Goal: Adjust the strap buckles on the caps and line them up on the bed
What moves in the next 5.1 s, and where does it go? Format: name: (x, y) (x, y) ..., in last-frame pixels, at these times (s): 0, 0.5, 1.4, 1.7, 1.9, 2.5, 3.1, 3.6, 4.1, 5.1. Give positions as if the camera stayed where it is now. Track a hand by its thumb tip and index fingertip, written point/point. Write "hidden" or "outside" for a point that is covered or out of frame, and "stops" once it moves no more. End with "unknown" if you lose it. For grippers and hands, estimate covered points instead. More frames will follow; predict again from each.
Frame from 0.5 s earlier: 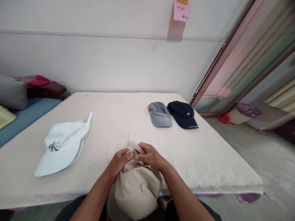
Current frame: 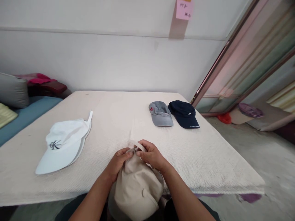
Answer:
left hand: (134, 152)/(135, 153) (132, 154)/(133, 155) (130, 154)/(131, 153) (130, 155)/(130, 154) (131, 155)/(131, 153) (132, 158)/(134, 159) (136, 163)/(134, 161) (134, 159)/(134, 160) (135, 157)/(134, 160) (134, 161)/(134, 157)
right hand: (137, 153)/(138, 150) (145, 143)/(148, 149) (140, 152)/(144, 156) (140, 153)/(144, 157) (140, 155)/(143, 158) (139, 156)/(139, 157) (140, 158)/(142, 159) (139, 158)/(139, 156) (138, 155)/(138, 153) (141, 158)/(139, 155)

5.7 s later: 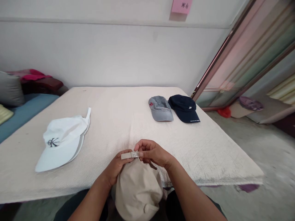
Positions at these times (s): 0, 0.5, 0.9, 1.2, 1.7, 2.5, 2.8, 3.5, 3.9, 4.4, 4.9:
beige baseball cap: (138, 189) (139, 189) (139, 189) (139, 188) (139, 191) (139, 191) (139, 192) (138, 192) (137, 192) (138, 188) (143, 177)
left hand: (135, 159)/(136, 152) (135, 159)/(137, 154) (134, 159)/(138, 156) (132, 156)/(135, 156) (136, 162)/(137, 154) (135, 157)/(142, 154) (136, 157)/(142, 155) (134, 159)/(137, 164) (134, 159)/(136, 164) (129, 153)/(130, 156) (130, 153)/(135, 151)
right hand: (139, 155)/(137, 151) (139, 156)/(136, 152) (138, 157)/(136, 153) (140, 156)/(138, 154) (140, 159)/(136, 153) (140, 160)/(135, 154) (139, 161)/(134, 155) (135, 159)/(133, 156) (134, 161)/(132, 157) (137, 156)/(138, 159) (149, 143)/(149, 141)

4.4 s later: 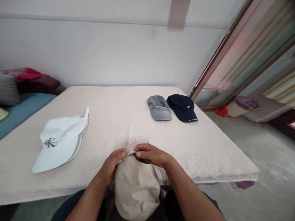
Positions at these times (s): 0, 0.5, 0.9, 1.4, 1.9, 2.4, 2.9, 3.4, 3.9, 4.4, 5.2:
beige baseball cap: (137, 187) (141, 176) (133, 165) (146, 156) (128, 138) (134, 110) (137, 106) stops
left hand: (128, 152)/(129, 156) (129, 153)/(134, 150) (110, 137)/(116, 133) (128, 142)/(131, 141) (111, 134)/(111, 125) (116, 133)/(120, 132) (119, 136)/(120, 135) (88, 146)/(86, 145) (78, 153)/(76, 152) (67, 164)/(64, 164) (38, 166)/(33, 167)
right hand: (136, 155)/(136, 158) (148, 142)/(148, 140) (154, 138)/(150, 142) (160, 132)/(158, 132) (154, 151)/(149, 148) (149, 120)/(151, 121) (144, 113)/(147, 114) (143, 120)/(145, 119) (145, 113)/(144, 114) (140, 117)/(138, 118) (137, 135)/(139, 134)

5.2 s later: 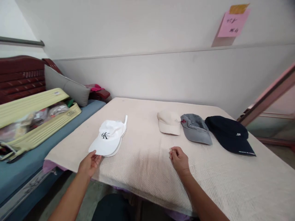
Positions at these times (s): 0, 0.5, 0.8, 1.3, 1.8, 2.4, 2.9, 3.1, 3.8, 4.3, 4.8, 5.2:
white CK logo cap: (108, 136) (119, 126) (143, 137) (178, 173) (169, 178) (170, 177) (168, 180) (168, 180) (173, 182) (172, 183) (173, 184) (175, 183)
left hand: (97, 152)/(95, 151) (114, 143)/(111, 135) (142, 161)/(135, 148) (157, 158)/(162, 158) (153, 159)/(155, 150) (158, 158)/(160, 154) (157, 150)/(158, 151) (161, 148)/(161, 147) (166, 149)/(164, 149) (167, 152)/(165, 152) (169, 152)/(167, 153) (165, 149)/(166, 150)
right hand: (171, 151)/(173, 150) (172, 150)/(173, 149) (179, 147)/(173, 152) (200, 172)/(192, 159) (202, 170)/(191, 162) (194, 164)/(188, 158) (185, 165)/(180, 159) (185, 155)/(181, 157) (179, 148)/(181, 153) (173, 151)/(174, 154) (172, 152)/(175, 158) (184, 150)/(184, 149)

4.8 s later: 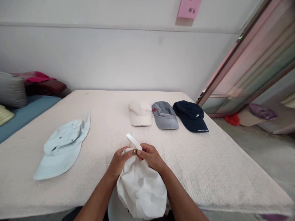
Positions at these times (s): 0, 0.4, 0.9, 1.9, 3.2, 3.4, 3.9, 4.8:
left hand: (135, 151)/(134, 152) (129, 149)/(131, 150) (127, 150)/(126, 151) (130, 151)/(130, 151) unknown
right hand: (137, 151)/(141, 156) (150, 145)/(150, 144) (142, 148)/(146, 153) (146, 151)/(147, 153) (143, 152)/(143, 154) (144, 151)/(144, 154) (143, 151)/(146, 155) (144, 150)/(147, 155)

